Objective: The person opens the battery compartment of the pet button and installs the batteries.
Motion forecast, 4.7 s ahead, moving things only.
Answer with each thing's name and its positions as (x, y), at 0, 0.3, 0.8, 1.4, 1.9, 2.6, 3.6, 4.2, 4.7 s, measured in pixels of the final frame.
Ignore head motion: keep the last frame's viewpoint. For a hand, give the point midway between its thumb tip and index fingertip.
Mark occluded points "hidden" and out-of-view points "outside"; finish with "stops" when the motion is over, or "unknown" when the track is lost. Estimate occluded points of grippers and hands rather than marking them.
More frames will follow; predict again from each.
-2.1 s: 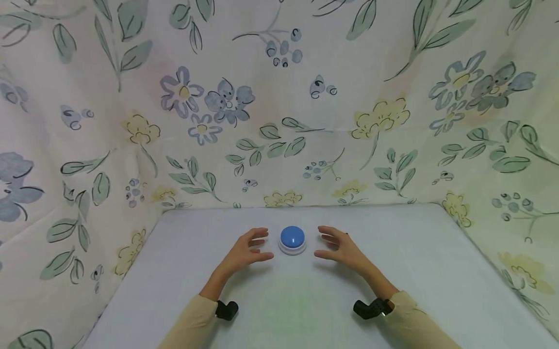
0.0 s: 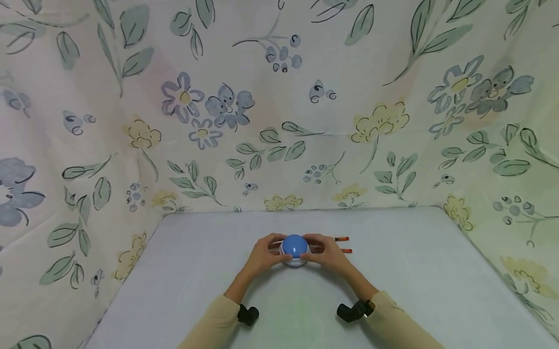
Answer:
round blue and white pet button: (294, 249) (295, 252) (298, 254) (299, 256) (299, 261) (301, 263) stops
left hand: (288, 248) (290, 250) (295, 253) (296, 256) (297, 259) (302, 262) stops
right hand: (301, 248) (302, 250) (306, 253) (307, 256) (306, 261) stops

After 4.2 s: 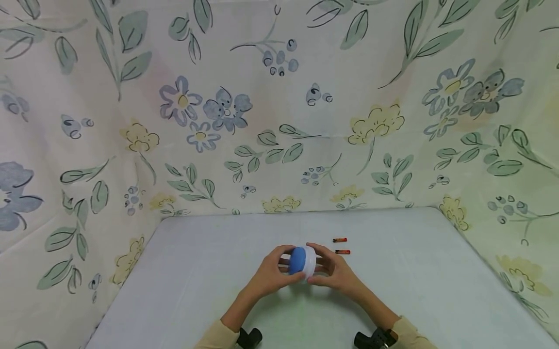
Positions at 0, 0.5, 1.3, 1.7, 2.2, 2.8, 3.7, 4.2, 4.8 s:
left hand: (300, 262) (302, 262) (301, 264) (301, 269) (302, 269) (298, 272) (293, 276) (290, 275) (293, 272)

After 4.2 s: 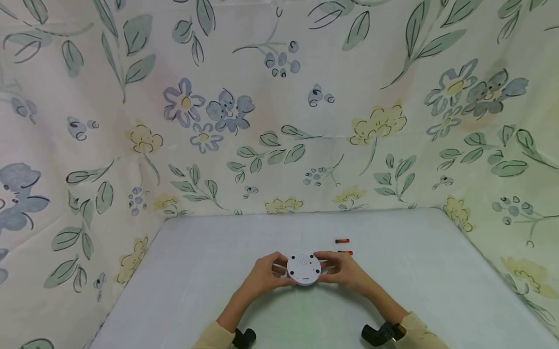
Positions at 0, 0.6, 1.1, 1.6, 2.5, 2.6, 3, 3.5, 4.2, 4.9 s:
left hand: (292, 275) (295, 272) (298, 270) (299, 269) (301, 267) (302, 267) (304, 266) (306, 266) (306, 267) (301, 267)

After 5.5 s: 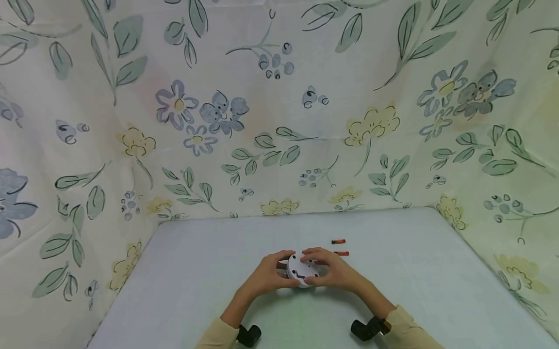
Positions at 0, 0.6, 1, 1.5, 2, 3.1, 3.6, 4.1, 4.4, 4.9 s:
white plastic battery cover: (304, 270) (304, 268) (306, 267) (312, 263) (326, 264) (341, 279) (344, 284) stops
right hand: (303, 273) (308, 271) (309, 268) (317, 267) (331, 268) (344, 281) (347, 269) (352, 256) (354, 248) (350, 242)

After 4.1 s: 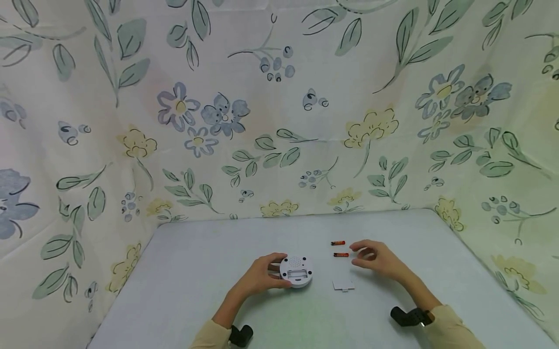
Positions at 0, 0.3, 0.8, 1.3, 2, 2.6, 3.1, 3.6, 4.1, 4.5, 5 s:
red and black battery: (338, 242) (338, 242) (338, 242) (338, 242) (339, 244) (342, 243) (333, 248) (320, 253) (314, 256) (309, 257) (304, 261)
right hand: (352, 257) (354, 250) (349, 243) (341, 244) (342, 247) (344, 247) (335, 252) (322, 256) (316, 260) (311, 261) (306, 261)

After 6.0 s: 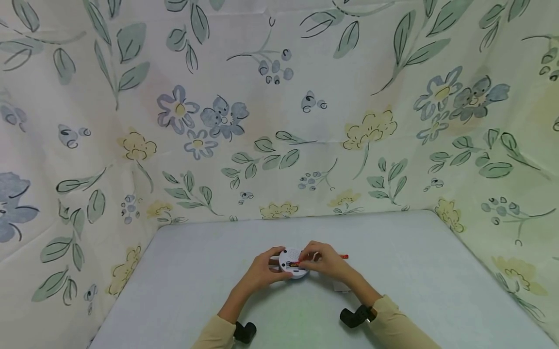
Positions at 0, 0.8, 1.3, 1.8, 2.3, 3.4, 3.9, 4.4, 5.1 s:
right hand: (299, 264) (303, 257) (302, 257) (300, 257) (299, 257) (308, 258) (319, 256) (330, 253) (344, 254)

